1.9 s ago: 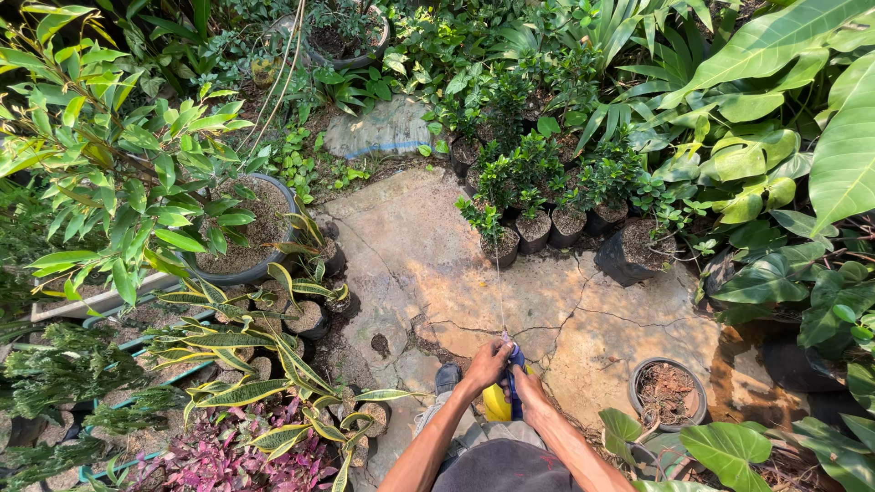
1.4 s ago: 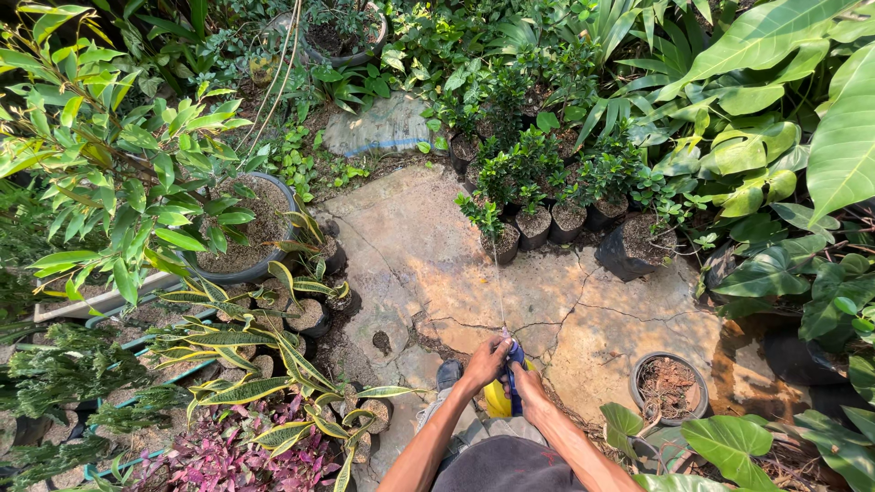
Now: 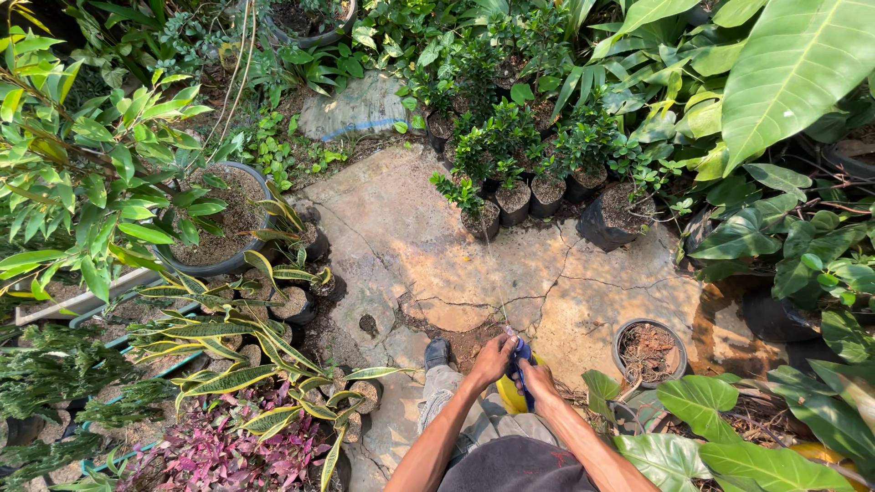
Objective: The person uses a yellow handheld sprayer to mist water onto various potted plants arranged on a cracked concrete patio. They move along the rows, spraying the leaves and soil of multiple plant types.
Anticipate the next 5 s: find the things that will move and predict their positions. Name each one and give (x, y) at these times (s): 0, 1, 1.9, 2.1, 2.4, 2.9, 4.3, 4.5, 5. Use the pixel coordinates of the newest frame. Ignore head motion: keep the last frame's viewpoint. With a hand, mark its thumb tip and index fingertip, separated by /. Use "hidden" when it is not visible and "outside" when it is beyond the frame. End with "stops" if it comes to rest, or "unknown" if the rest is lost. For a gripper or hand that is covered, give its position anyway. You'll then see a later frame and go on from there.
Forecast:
yellow and blue hand sprayer: (518, 380) (530, 375) (533, 384) (535, 395) (538, 408) (520, 436) (545, 490) outside outside
left hand: (516, 338)/(513, 339) (527, 336)/(520, 332) (529, 342)/(523, 342) (529, 353)/(525, 357) (533, 364)/(528, 368) (515, 391)/(513, 393) (541, 436)/(539, 447) (543, 439)/(540, 448) (532, 445)/(532, 454)
right hand: (516, 356)/(511, 370) (530, 354)/(523, 364) (526, 363)/(522, 374) (528, 371)/(524, 383) (530, 385)/(526, 396) (516, 411)/(512, 420) (541, 456)/(534, 466) (543, 458)/(534, 468) (534, 465)/(526, 473)

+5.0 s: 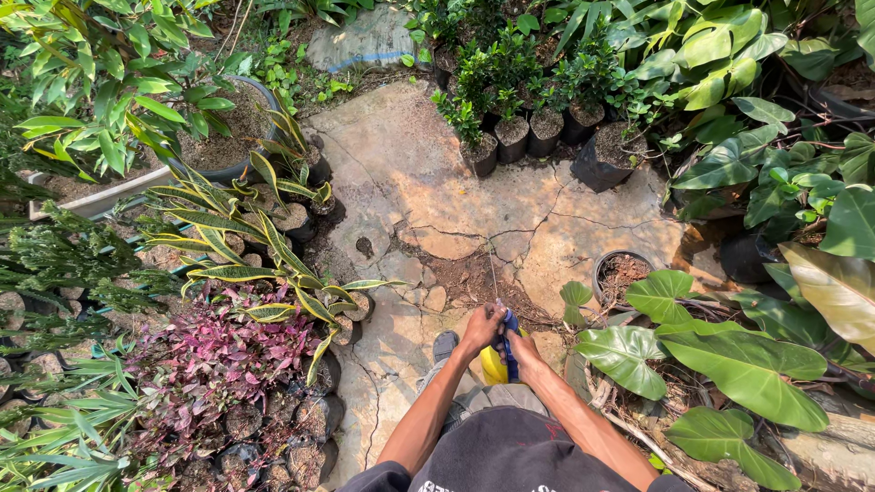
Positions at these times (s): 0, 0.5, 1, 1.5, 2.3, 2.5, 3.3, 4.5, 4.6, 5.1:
yellow and blue hand sprayer: (502, 353) (501, 356) (499, 355) (498, 355) (493, 355) (493, 355) (489, 351) (473, 326) (478, 319) (520, 296)
left hand: (504, 309)/(503, 318) (506, 313)/(505, 322) (503, 313)/(503, 321) (501, 312)/(502, 321) (497, 312)/(494, 323) (498, 311)/(495, 322) (494, 309)/(494, 316) (495, 284)/(490, 296) (504, 260)/(500, 270) (540, 242)/(533, 248)
right hand: (504, 328)/(497, 335) (507, 332)/(498, 339) (504, 332)/(495, 338) (503, 331)/(495, 339) (497, 331)/(488, 338) (498, 331)/(488, 337) (495, 327)/(486, 333) (483, 298)/(474, 309) (487, 295)/(479, 305) (527, 268)/(520, 278)

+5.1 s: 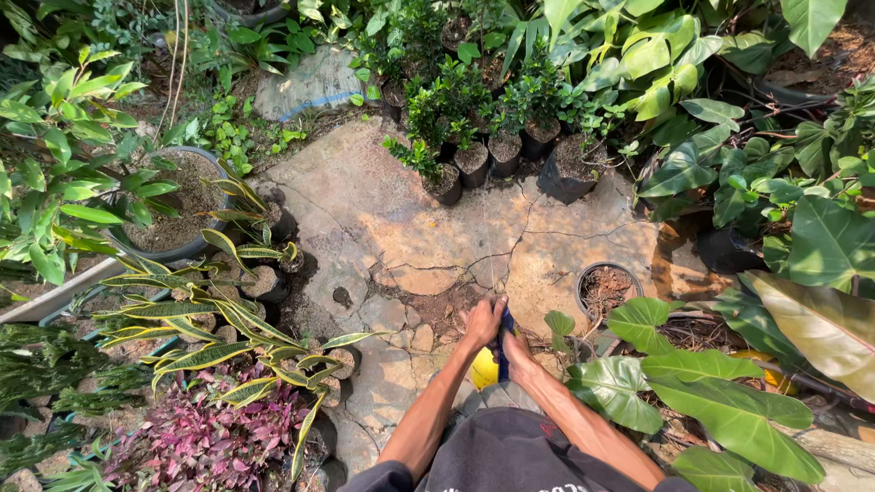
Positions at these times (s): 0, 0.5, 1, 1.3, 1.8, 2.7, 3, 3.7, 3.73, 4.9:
yellow and blue hand sprayer: (495, 355) (514, 337) (508, 326) (495, 328) (487, 334) (478, 334) (481, 331) (481, 340) (482, 340) (490, 344)
left hand: (506, 298)/(501, 301) (511, 280)/(507, 282) (508, 259)/(501, 262) (498, 255)/(495, 270) (487, 269)/(485, 282) (471, 268)/(470, 273) (478, 277)/(479, 273) (478, 287)/(471, 274) (480, 290)/(475, 277) (491, 298)/(486, 291)
right hand: (498, 323)/(492, 335) (511, 310)/(506, 322) (510, 303)/(503, 316) (498, 302)/(493, 318) (490, 303)/(483, 316) (480, 310)/(474, 323) (486, 302)/(483, 320) (486, 310)/(480, 324) (486, 311)/(480, 325) (492, 321)/(484, 330)

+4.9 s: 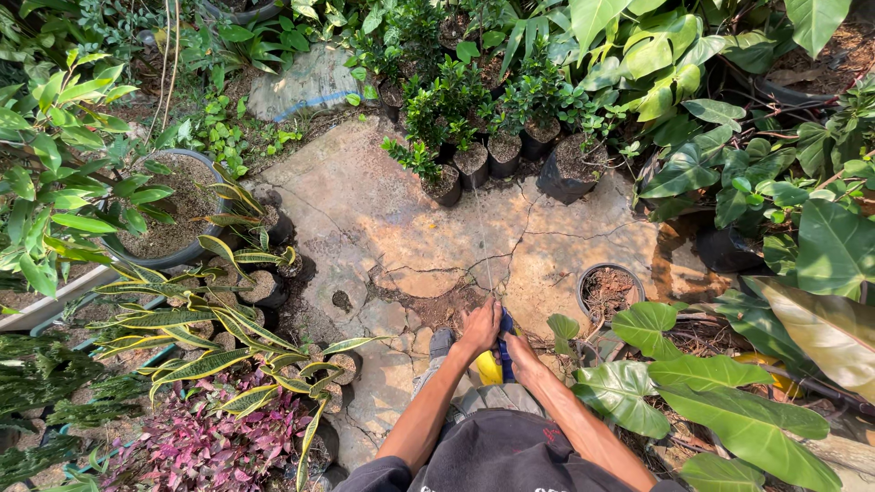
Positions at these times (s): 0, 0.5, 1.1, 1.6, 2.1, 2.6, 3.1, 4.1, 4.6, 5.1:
yellow and blue hand sprayer: (498, 353) (493, 357) (481, 357) (470, 348) (471, 334) (470, 330) (473, 332) (485, 335) (485, 319) (486, 328)
left hand: (498, 306)/(492, 298) (496, 309)/(489, 301) (488, 311)/(483, 306) (471, 300)/(468, 293) (473, 287)/(469, 280) (472, 283)/(469, 278) (476, 284)/(471, 277) (488, 284)/(485, 279) (491, 269)/(486, 264) (494, 276)/(489, 278)
right hand: (499, 330)/(492, 338) (496, 330)/(487, 341) (489, 328)/(478, 339) (476, 319)/(465, 330) (479, 304)/(468, 315) (478, 302)/(467, 315) (482, 302)/(470, 313) (493, 305)/(480, 312) (495, 289)/(482, 298) (495, 297)/(482, 302)

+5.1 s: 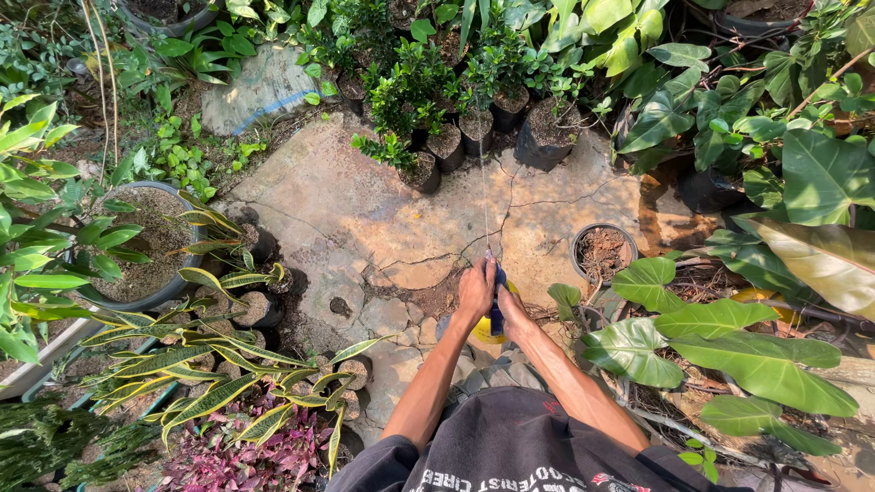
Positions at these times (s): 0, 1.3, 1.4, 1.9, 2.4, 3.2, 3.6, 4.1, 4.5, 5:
yellow and blue hand sprayer: (494, 313) (520, 342) (522, 343) (530, 346) (533, 347) (529, 343) (525, 345) (524, 341) stops
left hand: (493, 261)/(488, 263) (526, 287)/(520, 290) (528, 287)/(522, 288) (540, 291)/(533, 296) (550, 292)/(542, 293) (547, 290)/(537, 287) (543, 292)/(535, 293) (540, 291)/(533, 292) (540, 288)/(532, 289) (538, 292)/(529, 296)
right hand: (496, 280)/(484, 288) (525, 308)/(514, 316) (527, 308)/(516, 317) (537, 312)/(526, 320) (543, 315)/(529, 320) (540, 309)/(527, 317) (536, 311)/(523, 319) stops

